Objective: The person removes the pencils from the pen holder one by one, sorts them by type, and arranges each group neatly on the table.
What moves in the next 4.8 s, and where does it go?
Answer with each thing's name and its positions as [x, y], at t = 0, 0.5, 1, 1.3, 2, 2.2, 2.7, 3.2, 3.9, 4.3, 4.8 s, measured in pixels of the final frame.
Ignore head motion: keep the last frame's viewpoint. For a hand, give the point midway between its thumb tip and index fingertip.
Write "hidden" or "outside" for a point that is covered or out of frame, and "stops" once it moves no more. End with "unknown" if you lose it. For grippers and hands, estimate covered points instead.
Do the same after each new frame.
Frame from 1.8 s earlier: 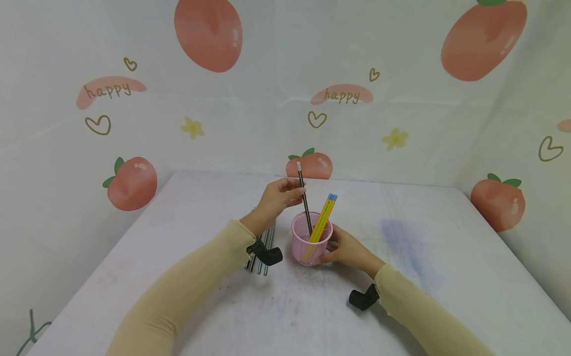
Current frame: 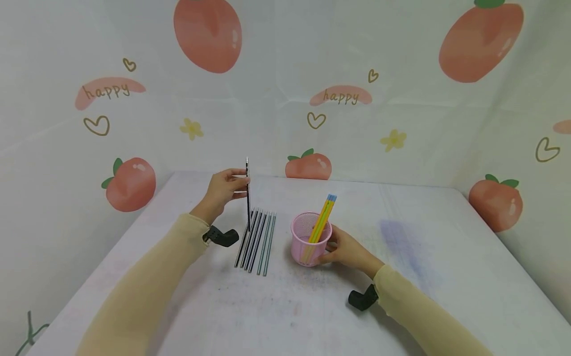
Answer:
black striped pencil: [248, 195] [244, 217] [239, 231] [240, 235] [241, 237] [241, 238] [240, 238] [241, 237] [244, 224] stops
left hand: [244, 176] [244, 198] [240, 214] [239, 219] [239, 222] [240, 222] [240, 221] [240, 221] [246, 197] [268, 184] [300, 194]

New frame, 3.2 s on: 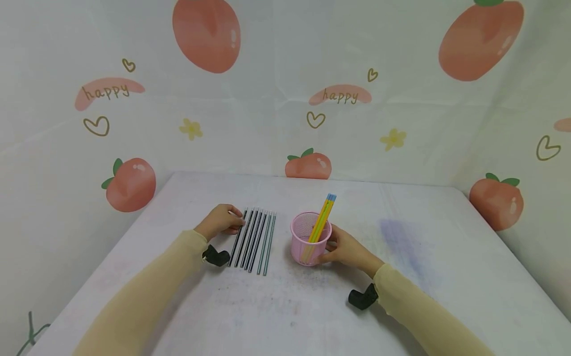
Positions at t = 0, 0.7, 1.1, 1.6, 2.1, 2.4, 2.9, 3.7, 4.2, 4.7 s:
yellow pencil with blue eraser: [317, 226] [317, 226] [317, 226] [317, 226] [317, 226] [317, 226] [322, 229] [320, 228] [316, 214] [303, 198]
left hand: [240, 220] [246, 197] [267, 184] [300, 193] [317, 208] [322, 210] [328, 220] [326, 218] [319, 204] [304, 183]

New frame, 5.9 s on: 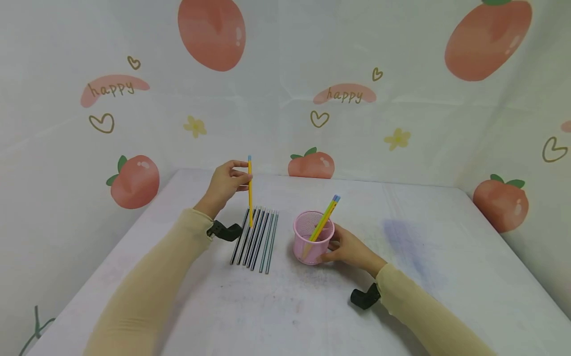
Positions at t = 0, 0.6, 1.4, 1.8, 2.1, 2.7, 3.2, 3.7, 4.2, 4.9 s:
yellow pencil with blue eraser: [251, 192] [236, 213] [235, 233] [235, 235] [236, 235] [236, 234] [238, 228] stops
left hand: [247, 170] [236, 192] [236, 216] [236, 218] [237, 218] [236, 218] [235, 209] [249, 192] [281, 192] [315, 208]

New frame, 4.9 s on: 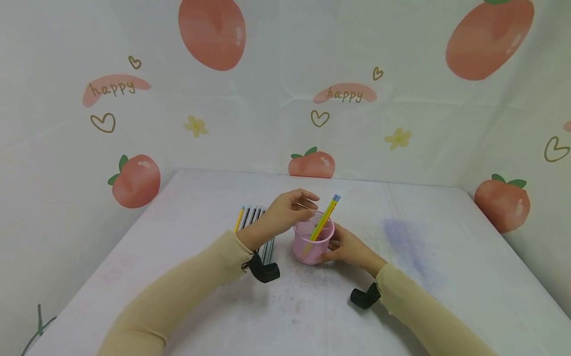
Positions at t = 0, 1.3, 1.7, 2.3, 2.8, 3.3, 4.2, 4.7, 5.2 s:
yellow pencil with blue eraser: [322, 226] [323, 227] [327, 231] [328, 234] [323, 231] [314, 201] [265, 171] [239, 177] [229, 197]
left hand: [314, 207] [327, 218] [329, 227] [330, 234] [328, 225] [314, 191] [260, 152] [234, 159] [225, 180]

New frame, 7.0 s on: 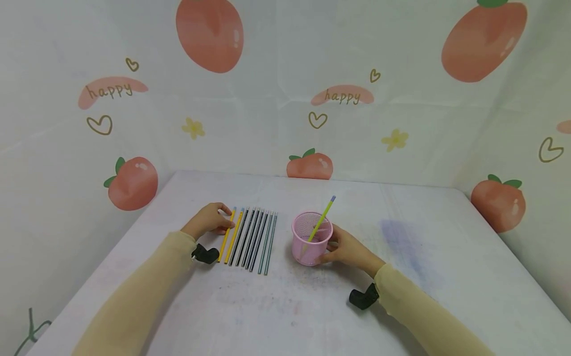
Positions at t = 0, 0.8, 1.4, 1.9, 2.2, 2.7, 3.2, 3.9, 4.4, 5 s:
lime green pencil: [319, 225] [319, 225] [319, 225] [319, 225] [319, 225] [319, 225] [319, 225] [319, 225] [319, 226] [327, 234]
left hand: [229, 222] [229, 221] [229, 221] [232, 207] [246, 197] [278, 197] [302, 207] [319, 211] [324, 216] [328, 232]

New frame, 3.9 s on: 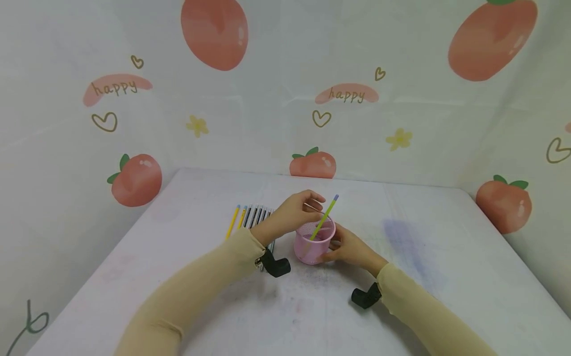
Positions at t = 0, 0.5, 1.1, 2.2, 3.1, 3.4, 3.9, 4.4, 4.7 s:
lime green pencil: [320, 224] [321, 225] [329, 233] [309, 188] [268, 184] [252, 190] [234, 203] [226, 220] [224, 226]
left hand: [322, 210] [327, 215] [331, 231] [308, 177] [266, 168] [251, 173] [233, 186] [227, 205] [225, 213]

